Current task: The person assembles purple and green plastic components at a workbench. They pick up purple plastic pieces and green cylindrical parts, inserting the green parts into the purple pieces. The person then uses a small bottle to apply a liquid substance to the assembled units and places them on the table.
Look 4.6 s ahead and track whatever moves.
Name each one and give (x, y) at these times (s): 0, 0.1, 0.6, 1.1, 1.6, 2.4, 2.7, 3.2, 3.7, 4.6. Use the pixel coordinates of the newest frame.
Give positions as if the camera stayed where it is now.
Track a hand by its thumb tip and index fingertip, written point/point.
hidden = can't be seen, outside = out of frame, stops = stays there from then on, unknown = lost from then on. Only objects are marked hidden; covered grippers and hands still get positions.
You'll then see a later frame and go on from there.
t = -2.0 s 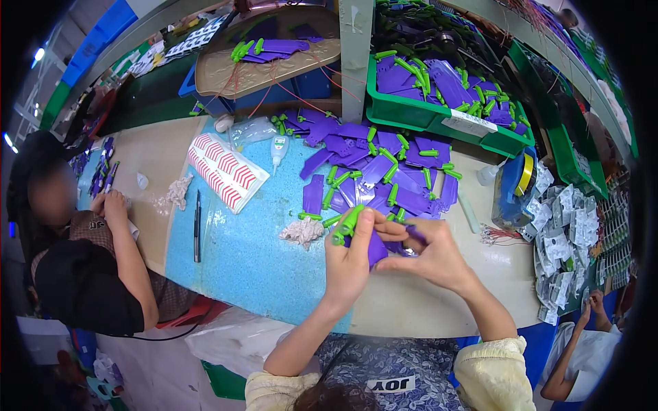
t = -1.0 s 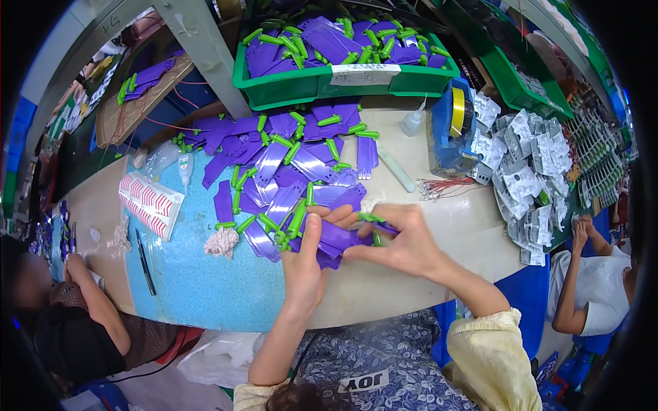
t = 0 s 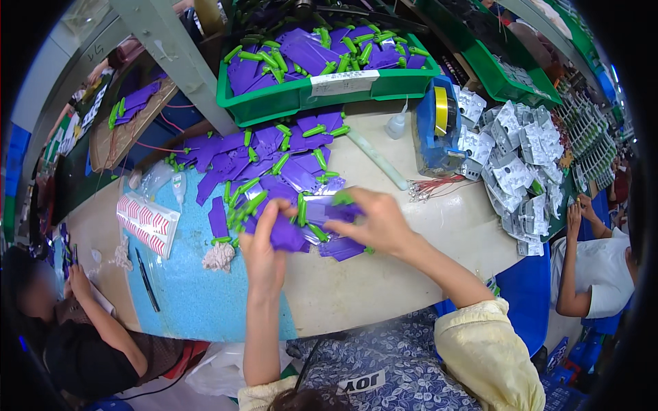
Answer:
large bunch of purple and green plastic wings: (269, 224) (272, 241) (324, 246) (292, 243) (334, 282) (331, 264) (349, 267) (298, 284) (317, 269) (312, 274)
small bunch of purple and green plastic wings: (343, 208) (398, 172) hidden (389, 208) (390, 287) (391, 277) (429, 234) (344, 208) (359, 297) (364, 275)
left hand: (269, 208)/(272, 196) (280, 222)/(283, 213) (321, 228)/(328, 221) (264, 223)/(291, 211) (359, 279)/(356, 279) (344, 250)/(343, 237) (361, 269)/(354, 253) (305, 268)/(306, 258) (333, 261)/(335, 254) (329, 263)/(320, 239)
right hand: (334, 218)/(342, 202) (387, 185)/(397, 178) outside (339, 241)/(352, 193) (390, 279)/(378, 257) (368, 276)/(368, 248) (409, 244)/(413, 238) (335, 216)/(337, 192) (363, 281)/(357, 266) (360, 278)/(354, 253)

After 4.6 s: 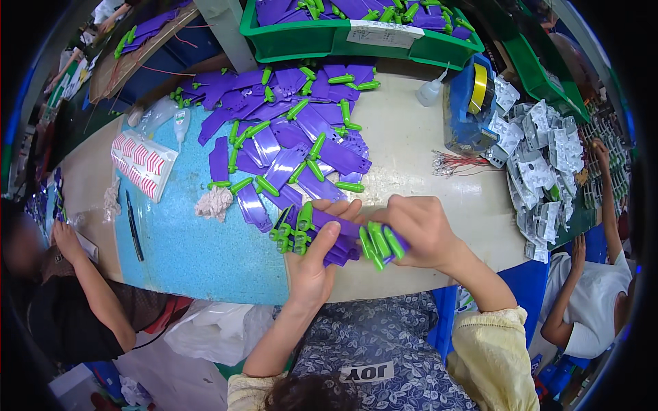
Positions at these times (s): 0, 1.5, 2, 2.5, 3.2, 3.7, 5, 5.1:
large bunch of purple and green plastic wings: (319, 234) (392, 243) (381, 234) stops
small bunch of purple and green plastic wings: (382, 242) (476, 187) stops
left hand: (338, 225)/(331, 197) (399, 230)/(427, 248) (303, 191)/(287, 154) (344, 177)/(345, 152) (423, 204)/(418, 186) (413, 168)/(414, 159) (332, 136)/(329, 126) (285, 123)/(277, 115)
right hand: (368, 248)/(367, 218) (408, 226)/(405, 206) (324, 130)/(324, 113) (371, 221)/(359, 194) (427, 238)/(434, 204) (435, 167)/(442, 145) (318, 97)/(322, 87) (321, 93)/(322, 88)

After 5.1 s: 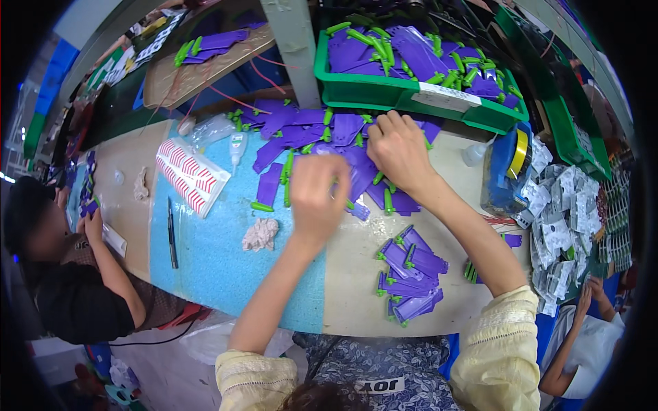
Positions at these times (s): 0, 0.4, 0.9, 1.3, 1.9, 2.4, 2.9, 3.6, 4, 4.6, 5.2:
purple plastic wing with green tip: hidden hidden (341, 206) (336, 213) (428, 251) (425, 256) (430, 258) (434, 227) (438, 223) (439, 227) (441, 216)
left hand: (341, 168)/(336, 160) (276, 125)/(268, 112) (326, 210)/(333, 210) (354, 220)/(344, 205) (414, 249)/(418, 233) (407, 214)/(413, 199) (412, 269)/(427, 255) (419, 245)/(434, 226) (426, 238)/(443, 204) (432, 245)/(439, 204) (429, 242)/(431, 222)
right hand: (376, 142)/(378, 137) (374, 149)/(380, 134) (389, 152)/(379, 134) (406, 154)/(399, 130) (463, 244)/(463, 228) (422, 184)/(420, 177) (505, 201)/(519, 184) (478, 214)/(480, 212) (445, 235)/(449, 231) (439, 240)/(435, 234) (451, 219)/(454, 221)

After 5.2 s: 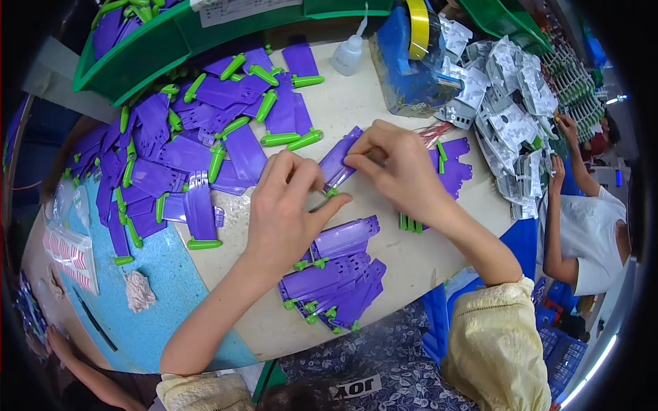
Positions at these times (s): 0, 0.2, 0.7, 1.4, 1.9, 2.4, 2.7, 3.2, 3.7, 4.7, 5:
purple plastic wing with green tip: (338, 161) (340, 162) (346, 159) (341, 159) (340, 160) (342, 163) (322, 179) (324, 140) stops
purple plastic wing with green tip: (344, 237) (344, 237) (344, 237) (344, 237) (344, 237) (344, 237) (344, 237) (345, 212) (341, 186) (337, 190) (338, 191)
thin red LED wire: (343, 170) (344, 165) (363, 144) (361, 142) (355, 149) (347, 163) (348, 152) (351, 133) stops
thin red LED wire: hidden hidden hidden hidden hidden hidden hidden hidden (386, 152) (337, 193) (336, 197)
left hand: (336, 202)/(324, 177) (340, 203)/(325, 192) (341, 203)/(351, 145) (338, 202)/(345, 142) (342, 204)/(342, 135) (339, 203)/(339, 148) (337, 196)/(322, 144) (325, 240)/(333, 214) (327, 202)/(328, 173) (337, 214)/(329, 170) (339, 215)/(330, 171)
right hand: (354, 160)/(361, 160) (356, 153)/(364, 148) (432, 64)/(434, 77) (433, 110)/(440, 123) (353, 190)/(339, 181) (361, 145)/(364, 143) (339, 178)/(343, 180) (389, 138)/(390, 136) (389, 139)/(391, 137) (348, 195)/(345, 188) (346, 198)/(340, 189)

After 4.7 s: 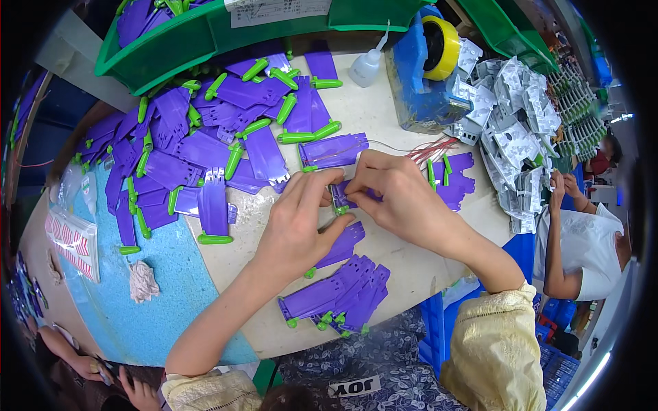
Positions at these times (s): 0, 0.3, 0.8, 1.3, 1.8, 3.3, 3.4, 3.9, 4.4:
purple plastic wing with green tip: (347, 194) (347, 195) (355, 194) (354, 193) (353, 179) (356, 175) (356, 176) (342, 165) (342, 165)
purple plastic wing with green tip: (340, 245) (340, 245) (340, 245) (340, 245) (340, 245) (340, 245) (340, 245) (329, 246) (350, 193)
thin red LED wire: (347, 197) (344, 200) (355, 199) (350, 208) (357, 183) (366, 170) (363, 172) (369, 161) (369, 161)
thin red LED wire: hidden hidden hidden hidden hidden hidden hidden (413, 169) (356, 204)
left hand: (345, 218)/(340, 175) (347, 218)/(341, 175) (348, 220)/(345, 182) (348, 219)/(339, 179) (345, 218)/(327, 207) (344, 216)/(349, 183) (345, 215)/(348, 174) (305, 264)/(315, 243) (339, 217)/(342, 178)
right hand: (357, 199)/(354, 193) (355, 202)/(349, 193) (360, 201)/(358, 195) (361, 211)/(348, 203) (368, 177)/(374, 173) (379, 167)/(381, 154) (373, 167)/(377, 157) (423, 170)/(425, 164) (370, 201)/(372, 187)

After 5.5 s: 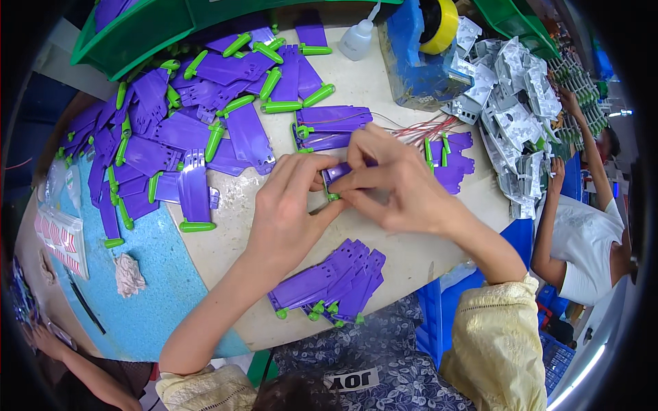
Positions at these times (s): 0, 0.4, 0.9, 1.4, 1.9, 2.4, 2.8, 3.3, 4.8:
purple plastic wing with green tip: (339, 177) (343, 165) (352, 161) (350, 158) (352, 158) (345, 156) (335, 158) (333, 177) (333, 177)
purple plastic wing with green tip: hidden hidden hidden hidden (299, 287) (299, 287) (299, 287) (337, 215) (351, 180)
thin red LED wire: (342, 191) (353, 168) (370, 161) (386, 151) (374, 154) (373, 149) (373, 157) (381, 182) (381, 182)
thin red LED wire: hidden hidden hidden hidden hidden hidden hidden (423, 100) (350, 191)
left hand: (340, 204)/(332, 163) (340, 207)/(324, 191) (340, 209)/(326, 190) (341, 211)/(322, 190) (341, 200)/(349, 162) (336, 196)/(354, 162) (316, 193)/(334, 156) (314, 241)/(326, 217) (344, 206)/(337, 160)
right hand: (352, 193)/(342, 186) (361, 164)/(361, 162) (381, 133)/(386, 125) (444, 95)/(446, 113) (363, 185)/(350, 167) (398, 145)/(397, 128) (397, 141)/(394, 136) (433, 118)/(434, 103) (360, 192)/(350, 183)

